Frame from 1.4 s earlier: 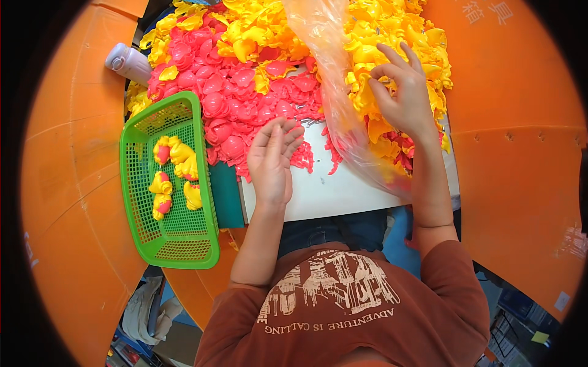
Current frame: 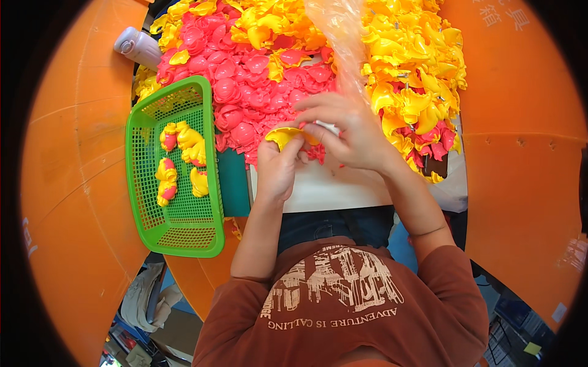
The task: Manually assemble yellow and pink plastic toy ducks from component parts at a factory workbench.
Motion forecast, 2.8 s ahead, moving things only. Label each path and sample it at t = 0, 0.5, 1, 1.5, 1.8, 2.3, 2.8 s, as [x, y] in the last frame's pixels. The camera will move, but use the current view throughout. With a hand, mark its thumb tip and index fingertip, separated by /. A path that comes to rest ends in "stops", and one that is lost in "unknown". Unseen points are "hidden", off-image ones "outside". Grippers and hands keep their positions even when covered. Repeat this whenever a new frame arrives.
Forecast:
yellow plastic duck body half: [287, 137] [288, 131] [266, 134] [298, 128] [301, 129] [299, 135] [306, 141]
small metal pin: hidden hidden hidden [309, 102] [309, 107] [311, 109] [295, 120]
left hand: [297, 135]/[297, 123] [288, 128]/[286, 117] [266, 133]/[267, 128] [300, 129]/[294, 119] [306, 129]/[298, 115] [313, 133]/[302, 121] [301, 130]/[306, 126]
right hand: [313, 122]/[306, 114] [314, 139]/[312, 127] [329, 118]/[328, 113] [311, 110]/[309, 102] [315, 113]/[313, 107] [312, 123]/[309, 114] [333, 116]/[323, 106]

